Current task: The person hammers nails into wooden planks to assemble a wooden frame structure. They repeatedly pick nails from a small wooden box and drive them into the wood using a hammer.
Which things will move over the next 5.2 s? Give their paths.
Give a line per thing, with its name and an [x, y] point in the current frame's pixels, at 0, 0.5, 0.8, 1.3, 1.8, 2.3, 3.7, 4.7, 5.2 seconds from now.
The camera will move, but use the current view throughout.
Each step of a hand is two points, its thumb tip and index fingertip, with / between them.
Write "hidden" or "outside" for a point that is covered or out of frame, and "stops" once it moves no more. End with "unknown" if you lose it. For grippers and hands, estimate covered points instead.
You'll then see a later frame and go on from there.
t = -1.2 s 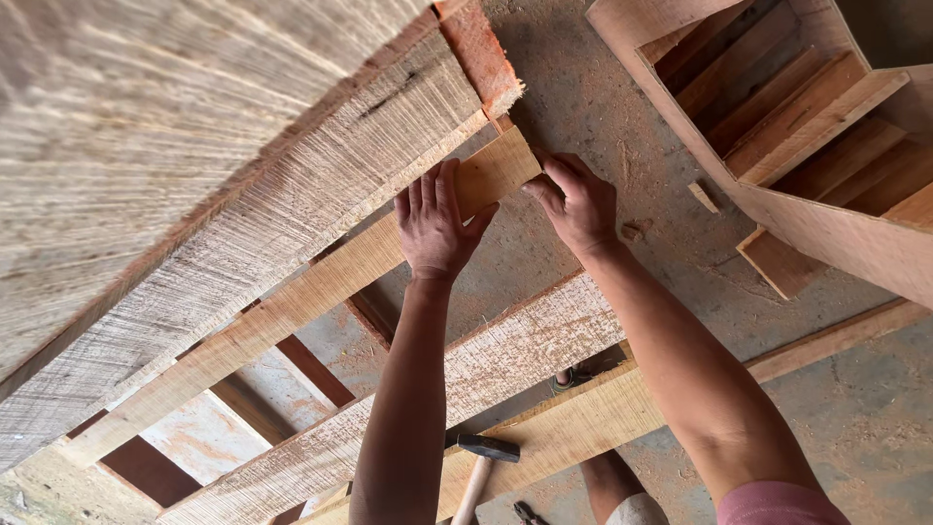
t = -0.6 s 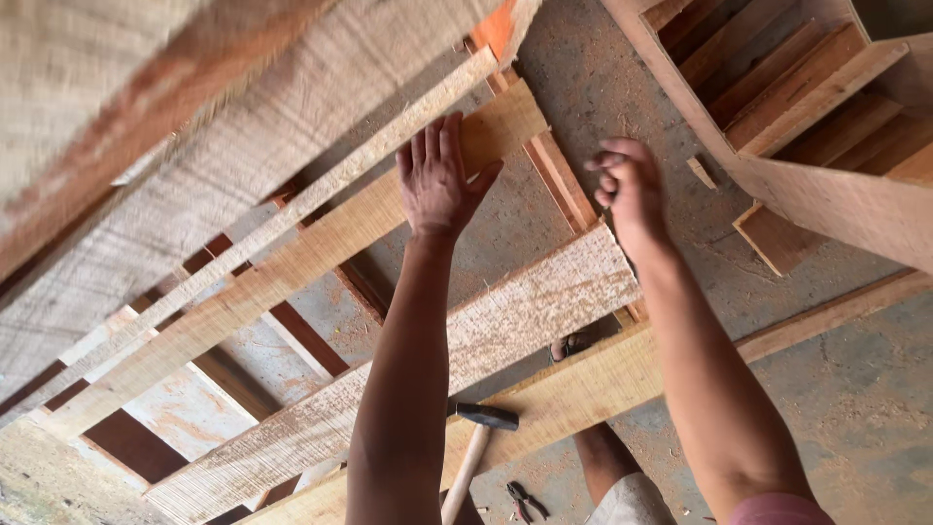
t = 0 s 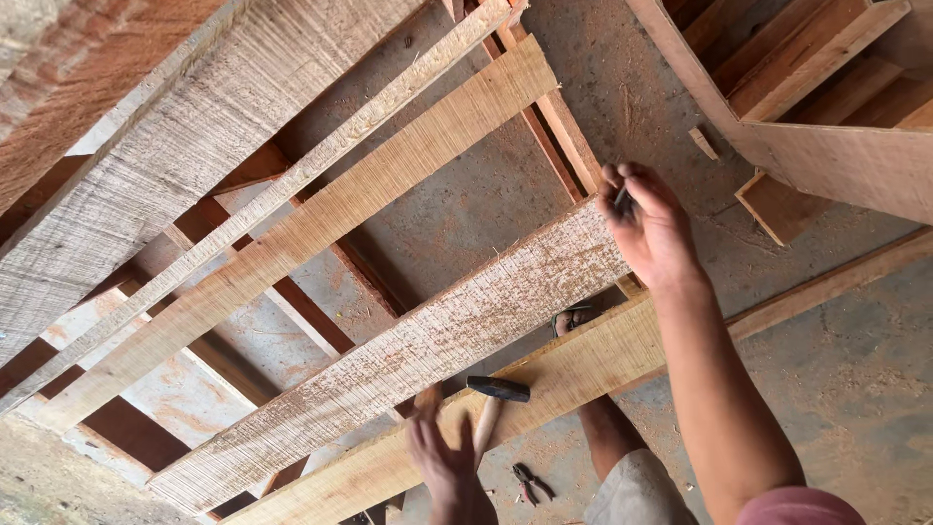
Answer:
hammer with wooden handle: [488, 416] [484, 421] [473, 414] [460, 368] [453, 368] [451, 367] [459, 238] [489, 124] [439, 165]
small metal nails: [621, 194] [612, 156] hidden hidden hidden [550, 69] [527, 76] [517, 78] [512, 78]
left hand: [467, 408]/[438, 393] [488, 431]/[471, 417] [471, 426]/[460, 415] [461, 386]/[447, 364] [454, 386]/[443, 369] [453, 385]/[438, 364] [451, 295]/[437, 266] [442, 192]/[428, 157] [419, 226]/[398, 192]
right hand: [626, 174]/[624, 173] [601, 111]/[610, 102] [558, 85]/[570, 84] unknown

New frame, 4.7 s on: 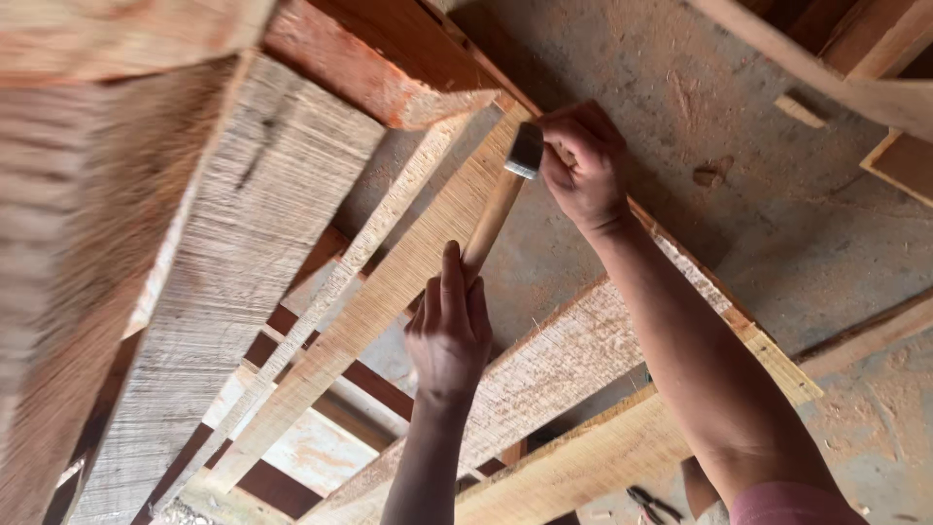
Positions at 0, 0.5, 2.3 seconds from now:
hammer with wooden handle: [494, 216] [462, 248] [492, 445]
left hand: [470, 278]/[447, 249] [462, 301]/[433, 274] [529, 486]/[515, 476]
right hand: [532, 128]/[537, 131] [528, 123]/[535, 127] [615, 296]/[600, 277]

